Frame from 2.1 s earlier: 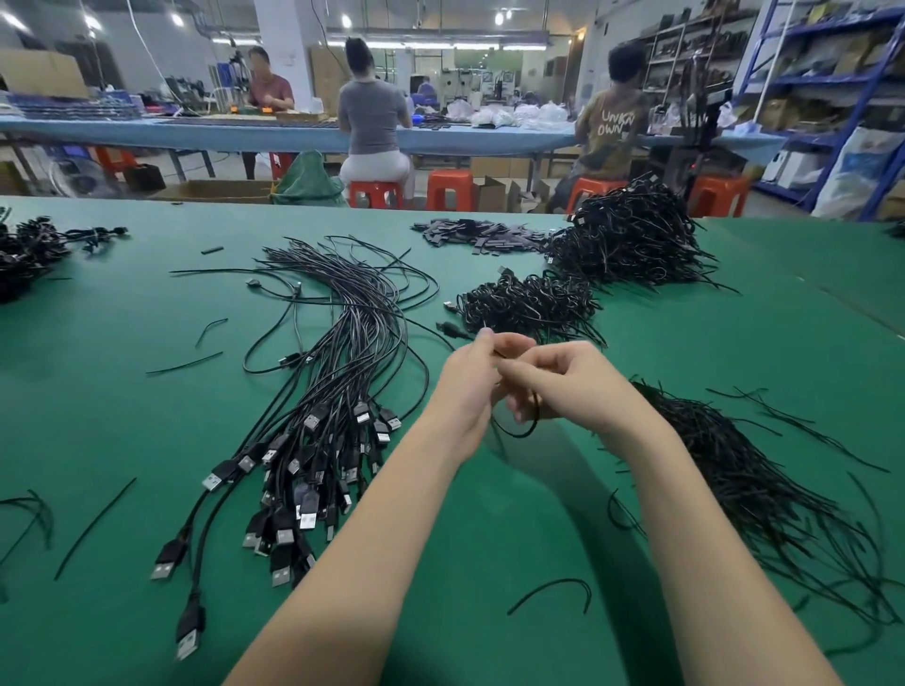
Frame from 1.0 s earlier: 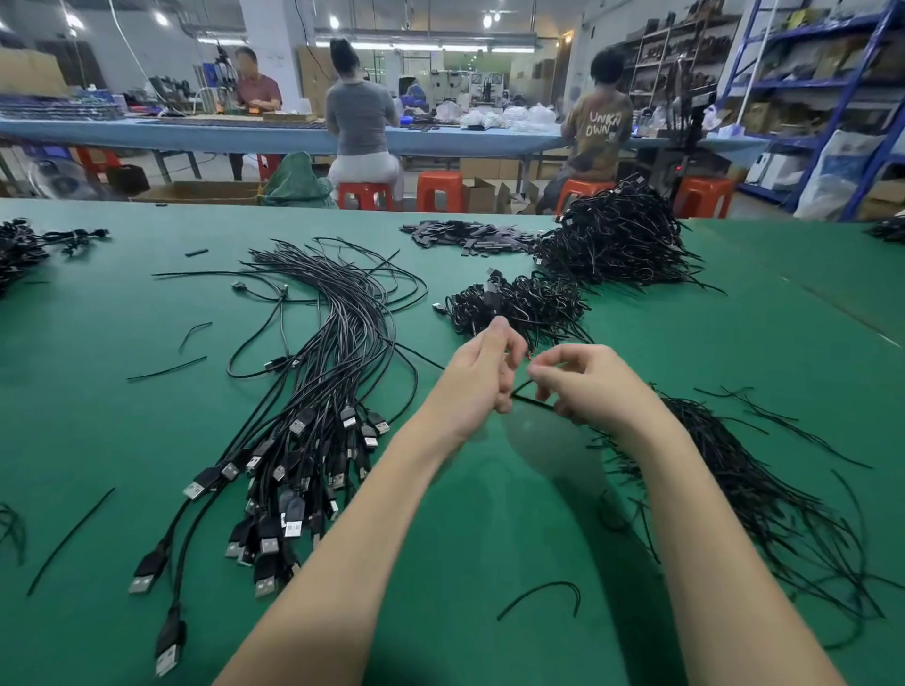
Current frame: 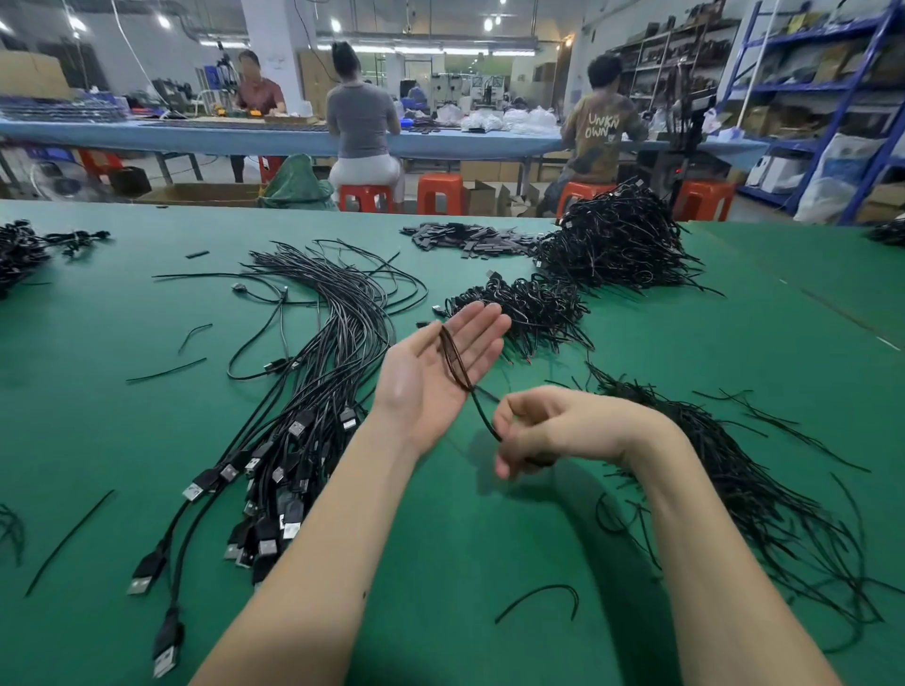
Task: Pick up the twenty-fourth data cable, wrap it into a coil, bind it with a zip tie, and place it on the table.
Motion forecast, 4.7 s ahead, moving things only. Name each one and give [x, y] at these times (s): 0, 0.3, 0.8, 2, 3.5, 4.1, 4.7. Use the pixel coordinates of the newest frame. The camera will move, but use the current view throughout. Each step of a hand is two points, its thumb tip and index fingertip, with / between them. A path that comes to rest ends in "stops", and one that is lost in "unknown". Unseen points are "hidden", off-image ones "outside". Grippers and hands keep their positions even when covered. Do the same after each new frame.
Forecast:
black USB data cable: [460, 371] [478, 390] [479, 360] [473, 371] [501, 343] [537, 372] [497, 391]
left hand: [449, 319]/[496, 307] [503, 355]/[547, 392] [475, 321]/[514, 327] [471, 340]/[510, 353] [494, 355]/[492, 371] [520, 374]/[518, 381] [487, 390]/[483, 393]
right hand: [504, 453]/[501, 442] [526, 390]/[539, 383] [492, 362]/[485, 377] [497, 364]/[490, 392] [516, 348]/[514, 342] [532, 347]/[539, 359] [589, 408]/[578, 408]

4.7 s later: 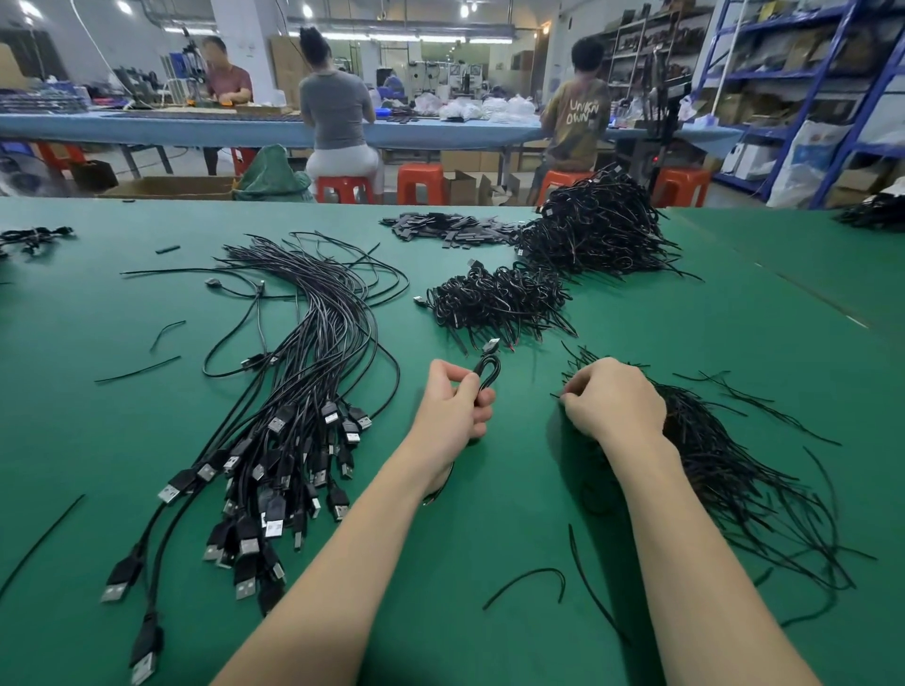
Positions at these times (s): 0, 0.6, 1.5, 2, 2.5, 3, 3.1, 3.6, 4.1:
black USB data cable: [481, 379] [480, 373] [470, 366] [517, 417] [474, 376] [477, 361] [475, 361] [469, 355] [450, 353]
black twist tie: [563, 395] [496, 341] [490, 364] [515, 395] [495, 367] [492, 348] [492, 350] [482, 341] [464, 344]
left hand: [471, 379]/[467, 382] [475, 363]/[468, 367] [474, 343]/[466, 356] [512, 406]/[495, 411] [493, 377]/[490, 369] [489, 360]/[490, 350] [491, 361]/[490, 352] [480, 333]/[463, 317] [460, 331]/[452, 317]
right hand: [573, 394]/[562, 393] [486, 352]/[487, 345] [501, 373]/[491, 373] [518, 405]/[517, 398] [497, 374]/[499, 377] [495, 347]/[498, 357] [497, 350]/[500, 358] [480, 342]/[484, 346] [476, 355]/[474, 327]

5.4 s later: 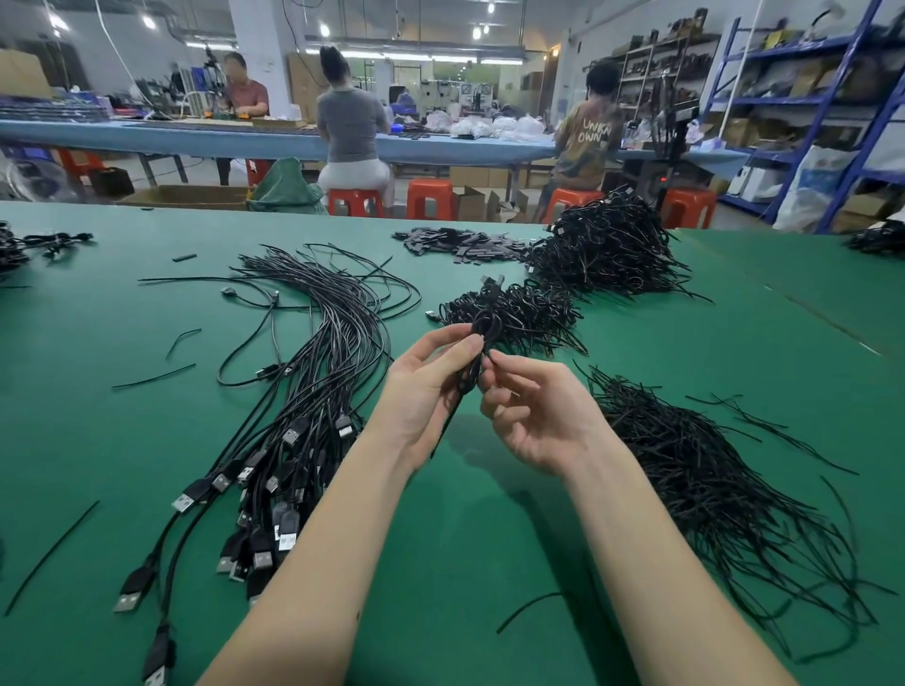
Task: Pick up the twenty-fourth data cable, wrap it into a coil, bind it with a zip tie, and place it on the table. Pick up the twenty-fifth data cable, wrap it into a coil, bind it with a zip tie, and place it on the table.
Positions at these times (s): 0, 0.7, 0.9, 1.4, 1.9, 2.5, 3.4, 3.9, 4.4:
black USB data cable: [474, 359] [457, 370] [459, 370] [460, 369] [474, 361] [481, 300] hidden hidden hidden
left hand: [479, 346]/[475, 331] [470, 349]/[465, 338] [470, 350]/[465, 341] [471, 352]/[463, 340] [474, 356]/[465, 350] [484, 281]/[477, 284] [486, 399]/[482, 430] [473, 411]/[455, 398] [492, 399]/[490, 431]
right hand: [484, 360]/[483, 364] [474, 367]/[479, 357] [485, 375]/[486, 353] [484, 364]/[487, 371] [484, 372]/[489, 378] [498, 377]/[494, 410] [496, 382]/[491, 392] [403, 414]/[379, 408] [429, 329]/[427, 339]

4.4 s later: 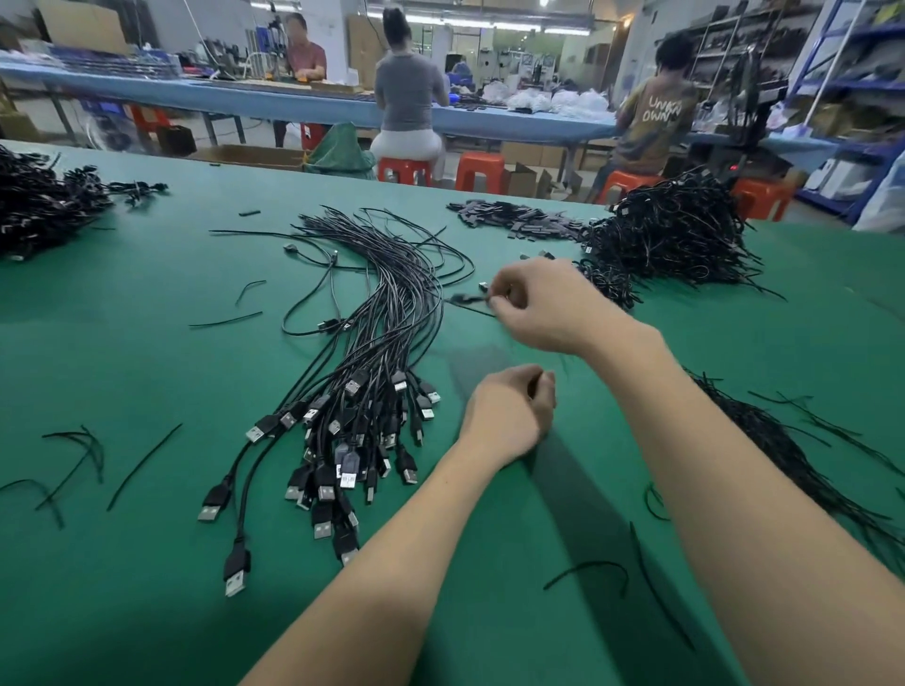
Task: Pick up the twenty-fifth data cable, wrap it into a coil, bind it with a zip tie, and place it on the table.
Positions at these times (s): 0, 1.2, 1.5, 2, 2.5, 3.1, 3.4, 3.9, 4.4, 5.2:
black USB data cable: [478, 304] [534, 445] [542, 391] [540, 383] [572, 372] [535, 371] [555, 376] [518, 341] [532, 374] [505, 345]
left hand: [548, 372]/[542, 403] [545, 328]/[573, 347] [493, 303]/[533, 313] [485, 301]/[493, 313] [556, 340]/[583, 368] [556, 330]/[597, 366] [560, 354]/[583, 384] [521, 296]/[575, 305] [540, 350]/[564, 380] [495, 305]/[513, 319]
right hand: [492, 295]/[489, 305] [541, 343]/[542, 334] [515, 377]/[524, 357] [565, 407]/[553, 410] [578, 336]/[590, 331] [583, 389]/[592, 385] [598, 338]/[612, 341] [518, 402]/[514, 420] [570, 349]/[562, 345] [510, 369]/[517, 393]

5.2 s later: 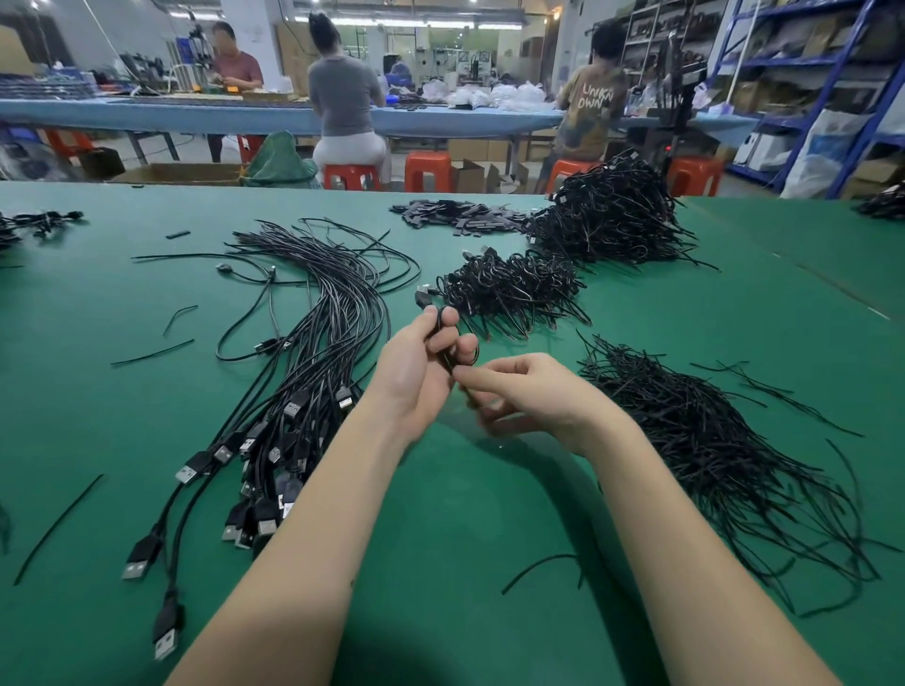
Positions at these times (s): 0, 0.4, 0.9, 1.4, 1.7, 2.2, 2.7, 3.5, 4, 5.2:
black USB data cable: [447, 347] [448, 353] [491, 343] [491, 349] [501, 365] [521, 358] [490, 373] [496, 374] [498, 372] [485, 352]
black twist tie: hidden hidden hidden hidden hidden hidden hidden hidden [569, 326] [489, 356]
left hand: [433, 307]/[451, 319] [441, 311]/[452, 328] [482, 327]/[500, 345] [487, 341]/[508, 359] [496, 359]/[513, 375] [506, 351]/[506, 360] [484, 373]/[480, 372] [490, 373]/[488, 373] [491, 374]/[487, 373] [480, 354]/[481, 354]
right hand: [454, 371]/[465, 394] [504, 325]/[506, 325] [508, 323]/[504, 324] [499, 327]/[494, 316] [495, 325]/[492, 342] [509, 339]/[517, 353] [590, 341]/[584, 343] [579, 356]/[599, 351] [585, 317]/[570, 310] [498, 356]/[495, 348]

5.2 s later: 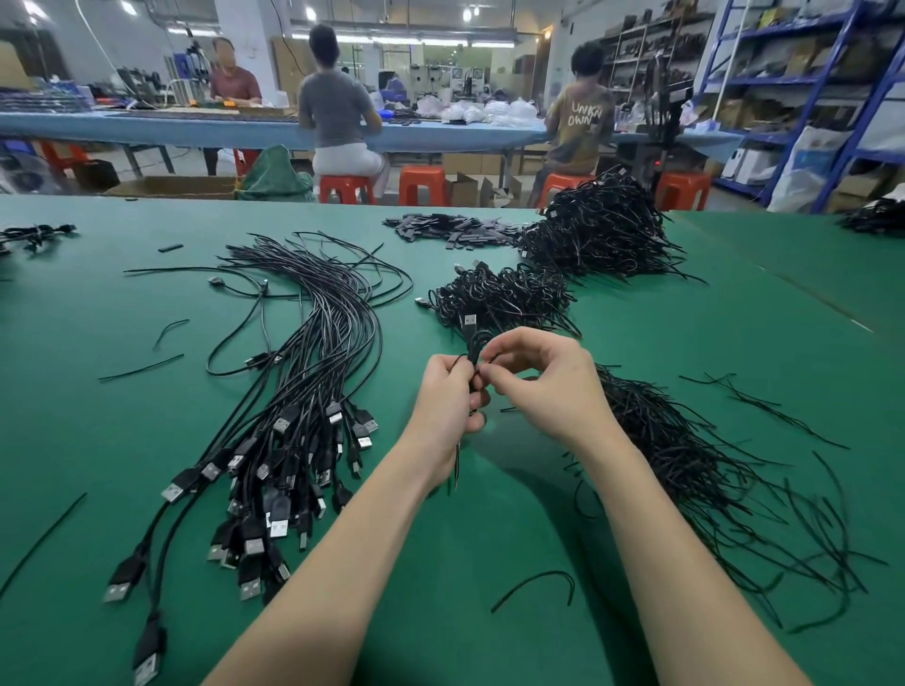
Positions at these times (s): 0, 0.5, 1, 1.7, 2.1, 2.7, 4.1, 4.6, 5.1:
black USB data cable: [475, 366] [479, 368] [489, 365] [494, 394] [479, 388] [477, 382] [482, 350] [455, 363] [456, 360]
black twist tie: [478, 371] [480, 373] [485, 355] [483, 381] [488, 377] [491, 363] [492, 353] [470, 351] [473, 351]
left hand: [470, 368]/[471, 368] [467, 354]/[468, 375] [492, 354]/[484, 367] [493, 399]/[482, 388] [483, 391]/[489, 386] [489, 363]/[489, 365] [490, 350]/[483, 332] [464, 348]/[459, 343] [465, 348]/[459, 342]
right hand: [488, 371]/[484, 363] [488, 376]/[485, 369] [498, 375]/[501, 359] [496, 382]/[492, 357] [497, 386]/[492, 370] [500, 363]/[499, 361] [488, 357]/[495, 357] [474, 355]/[479, 350] [476, 361]/[482, 342]

